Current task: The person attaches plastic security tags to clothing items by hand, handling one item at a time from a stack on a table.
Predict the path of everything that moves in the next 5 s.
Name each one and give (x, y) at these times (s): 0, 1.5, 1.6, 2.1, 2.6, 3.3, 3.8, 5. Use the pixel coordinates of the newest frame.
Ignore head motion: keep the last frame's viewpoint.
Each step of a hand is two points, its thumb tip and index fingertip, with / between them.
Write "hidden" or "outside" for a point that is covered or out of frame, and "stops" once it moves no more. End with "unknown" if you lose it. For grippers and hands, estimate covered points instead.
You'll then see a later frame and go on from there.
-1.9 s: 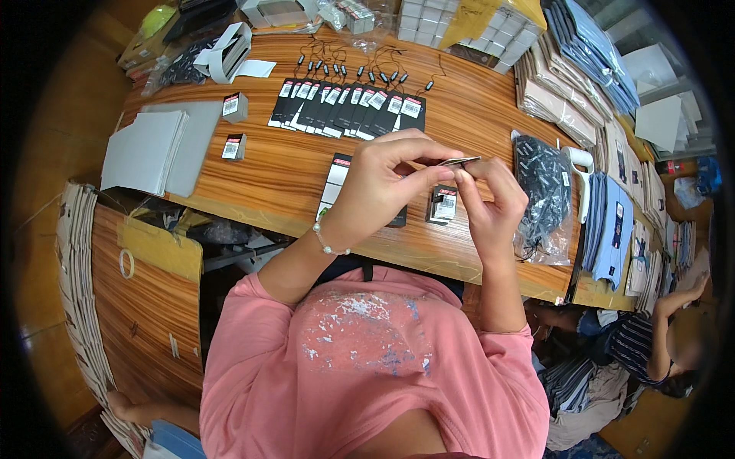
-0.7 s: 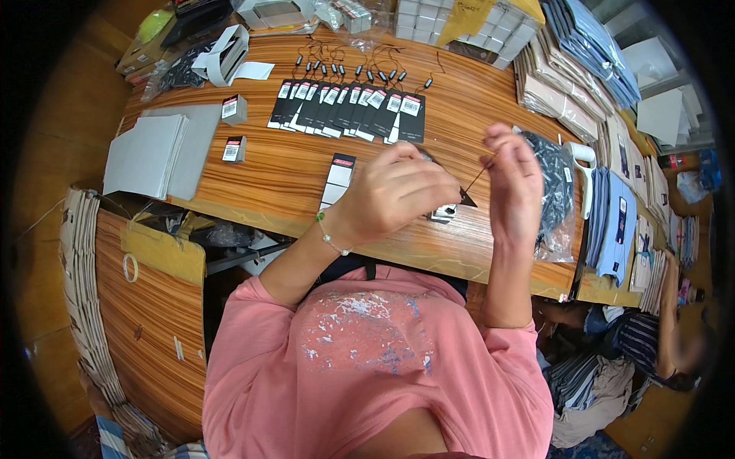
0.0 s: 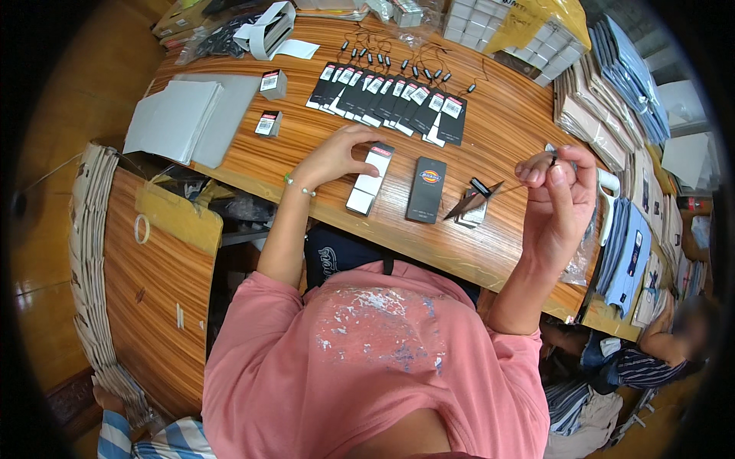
black hang tag with barcode label: (471, 203) (437, 206) (450, 204) (457, 210) (463, 201) (473, 206) (480, 220) (466, 225)
black string with plastic seal: (483, 188) (453, 208) (460, 182) (462, 220) (472, 197) (508, 175) (509, 169) (476, 228)
narrow white and black tag: (370, 179) (445, 166) (451, 169) (471, 167) (477, 168) (483, 184) (471, 190) (446, 194)
left hand: (377, 174)/(385, 139) (437, 179)/(437, 159) (442, 183)/(444, 163) (455, 188)/(458, 174) (460, 187)/(469, 173) (468, 182)/(478, 171) (473, 187)/(480, 144) (454, 199)/(467, 190)
right hand: (555, 170)/(560, 148) (458, 177)/(470, 165) (463, 178)/(474, 167) (476, 175)/(491, 163) (484, 177)/(484, 150) (574, 155)/(561, 147) (574, 155)/(565, 143) (509, 147)/(500, 145)

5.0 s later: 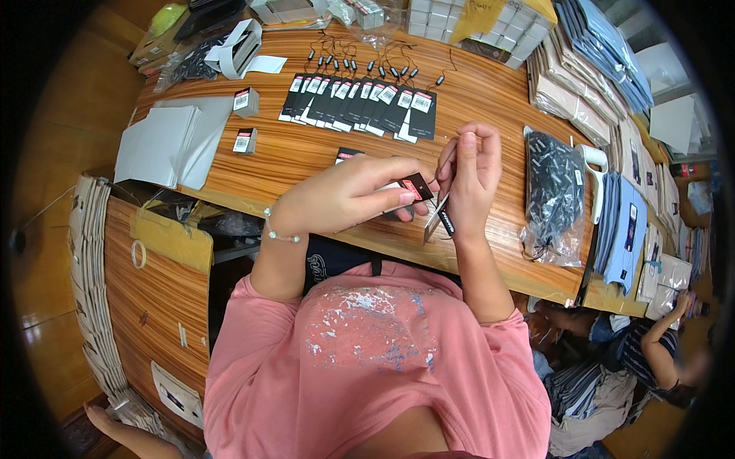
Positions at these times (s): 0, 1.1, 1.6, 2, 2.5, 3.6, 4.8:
black hang tag with barcode label: (435, 218) (439, 193) (415, 198) (423, 179) (435, 185) (421, 214) (411, 225)
black string with plastic seal: (446, 220) (477, 156) (455, 179) (423, 156) (427, 158) (438, 178) (447, 205)
narrow white and black tag: (404, 190) (425, 178) hidden hidden hidden hidden hidden
left hand: (415, 194)/(430, 183) (443, 197)/(438, 172) (423, 169)/(433, 153) (419, 164)/(424, 145) (423, 167)/(431, 142) (425, 180)/(434, 168) (436, 210)/(443, 197)
right hand: (470, 133)/(461, 133) (537, 123)/(526, 107) (490, 161)/(499, 148) (457, 170)/(466, 156) (448, 176)/(459, 161) (445, 182)/(462, 171) (442, 219)/(449, 191)

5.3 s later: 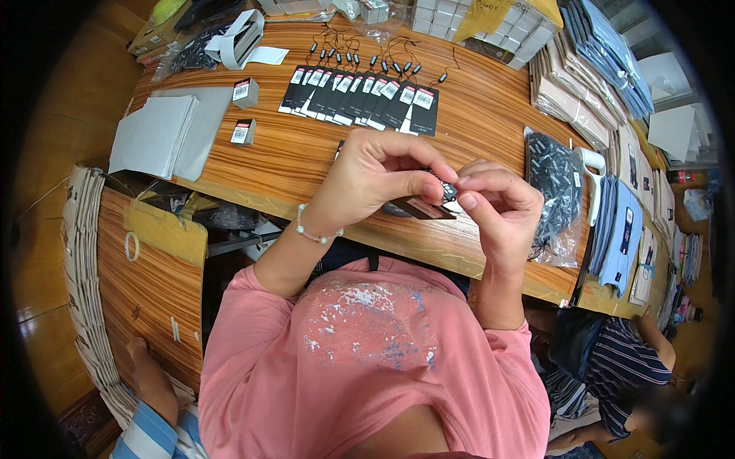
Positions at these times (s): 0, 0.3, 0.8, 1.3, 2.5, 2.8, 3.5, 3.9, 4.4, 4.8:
black hang tag with barcode label: (425, 208) (432, 209) (418, 209) (429, 219) (431, 196) (449, 165) (431, 124) stops
black string with plastic seal: (448, 192) (449, 192) (454, 197) (456, 210) (452, 157) (484, 114) (465, 80) (461, 78) (455, 83) (455, 83)
left hand: (439, 185)/(447, 174) (440, 187)/(446, 177) (445, 194)/(449, 183) (450, 209)/(452, 196) (448, 122)/(444, 94) (449, 133)/(460, 119) (435, 105)/(435, 95) (436, 101)/(434, 89) (423, 108)/(421, 82) (418, 113)/(421, 87)
right hand: (456, 199)/(459, 185) (454, 200)/(457, 189) (456, 202)/(460, 194) (458, 214)/(462, 206) (455, 156)/(442, 147) (495, 98)/(484, 99) (484, 48)/(480, 40) (474, 41)/(470, 35) (445, 112)/(454, 95) (444, 114)/(453, 97)

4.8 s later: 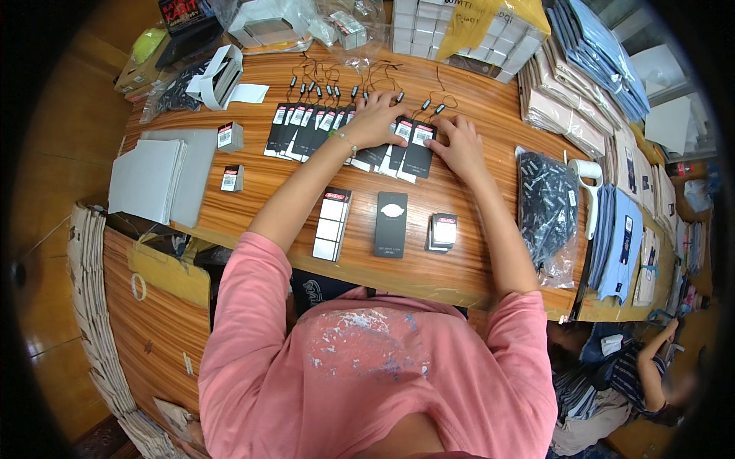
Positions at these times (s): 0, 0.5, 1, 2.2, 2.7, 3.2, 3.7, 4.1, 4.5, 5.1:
black logo hang tag: (390, 224) (390, 224) (390, 223) (408, 243) (427, 259) (419, 271) (417, 271) (417, 274) (482, 276) (477, 279)
small barcode tag: (443, 229) (444, 230) (448, 222) (434, 243) (425, 247) (418, 259) (415, 262) (417, 266) (482, 273) (476, 266)
black string with plastic seal: hidden hidden hidden hidden (527, 278) (529, 266) (555, 273) (574, 258) (575, 206) (516, 213)
left hand: (405, 144)/(406, 115) (391, 230)/(388, 189) (388, 227)/(383, 188) (404, 227)/(402, 221) (422, 237)/(422, 231) (416, 250)/(416, 248) (411, 255)/(412, 250) (410, 259)/(412, 253) (481, 264)/(484, 257) (466, 249)/(472, 250)
right hand: (431, 143)/(440, 123) (447, 233)/(453, 208) (448, 226)/(452, 213) (436, 240)/(439, 222) (530, 276)/(532, 274) (517, 273)/(521, 271) (605, 262)/(602, 258) (636, 239)/(632, 236) (595, 210)/(589, 201) (502, 220)/(468, 207)

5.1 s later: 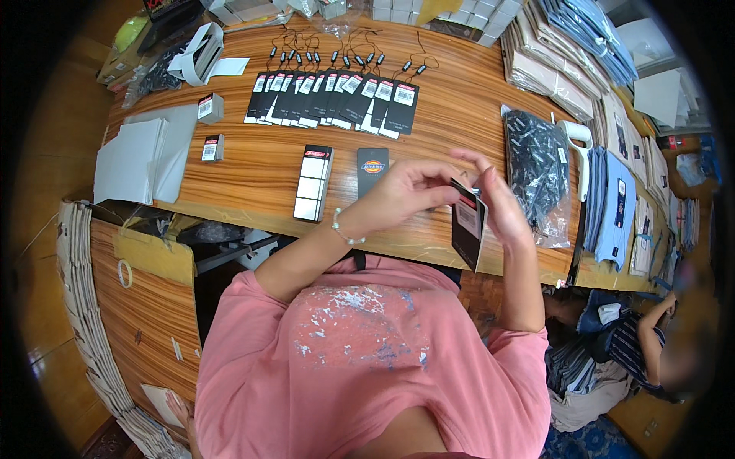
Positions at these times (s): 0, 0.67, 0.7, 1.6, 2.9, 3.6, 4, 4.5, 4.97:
black logo hang tag: (467, 226) (363, 187) (362, 187) (373, 188) (403, 158) (427, 157) (431, 159) (430, 164) (427, 174)
small barcode tag: (466, 215) hidden hidden (365, 171) hidden hidden hidden hidden hidden
black string with plastic seal: (503, 148) (436, 164) (438, 166) (447, 160) (406, 183) hidden hidden hidden (398, 213)
left hand: (454, 194)/(460, 194) (316, 158)/(331, 157) (315, 158)/(329, 157) (345, 158)/(350, 156) (393, 169)/(388, 158) (416, 178)/(413, 168) (413, 185)/(414, 172) stops
right hand: (490, 163)/(454, 155) (495, 175)/(487, 170) (502, 173)/(495, 169) (556, 165)/(550, 156) (416, 173)/(425, 178) (436, 167)/(438, 184) (438, 165)/(444, 182) (432, 170)/(425, 183) (436, 169)/(444, 163)

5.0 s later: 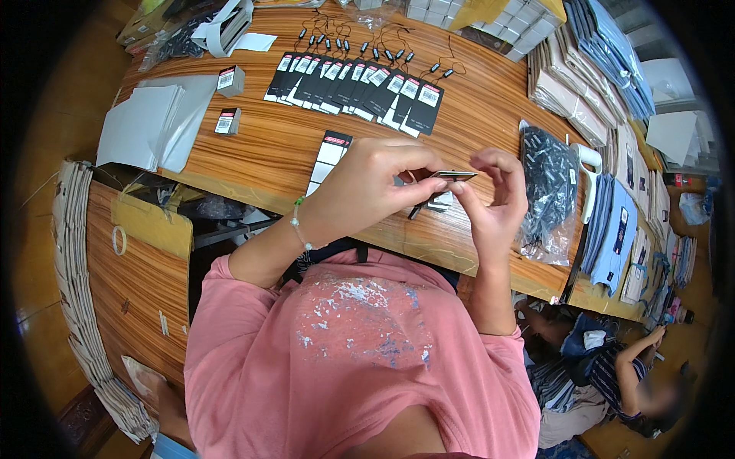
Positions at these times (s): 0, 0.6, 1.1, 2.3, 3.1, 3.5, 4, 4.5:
black logo hang tag: (452, 176) (430, 205) (411, 231) (416, 201) (417, 206) (409, 195) (400, 183) (432, 198)
black string with plastic seal: (417, 210) (450, 195) (423, 239) (423, 206) (426, 209) (427, 210) (417, 182) (469, 169)
narrow white and black tag: (328, 162) (328, 162) (328, 162) (411, 177) (433, 175) (374, 114) (406, 170) (450, 179)
left hand: (438, 187)/(437, 174) (421, 201)/(435, 189) (369, 194)/(378, 162) (414, 183)/(414, 165) (419, 189)/(430, 178) (417, 182)/(432, 173) (425, 172)/(433, 166) (444, 190)/(446, 169)
right hand: (460, 173)/(468, 168) (461, 192)/(457, 192) (483, 206)/(474, 199) (433, 178)/(444, 165) (448, 178)/(462, 159) (454, 165)/(445, 164) (506, 152)/(498, 146) (536, 140)/(522, 133)

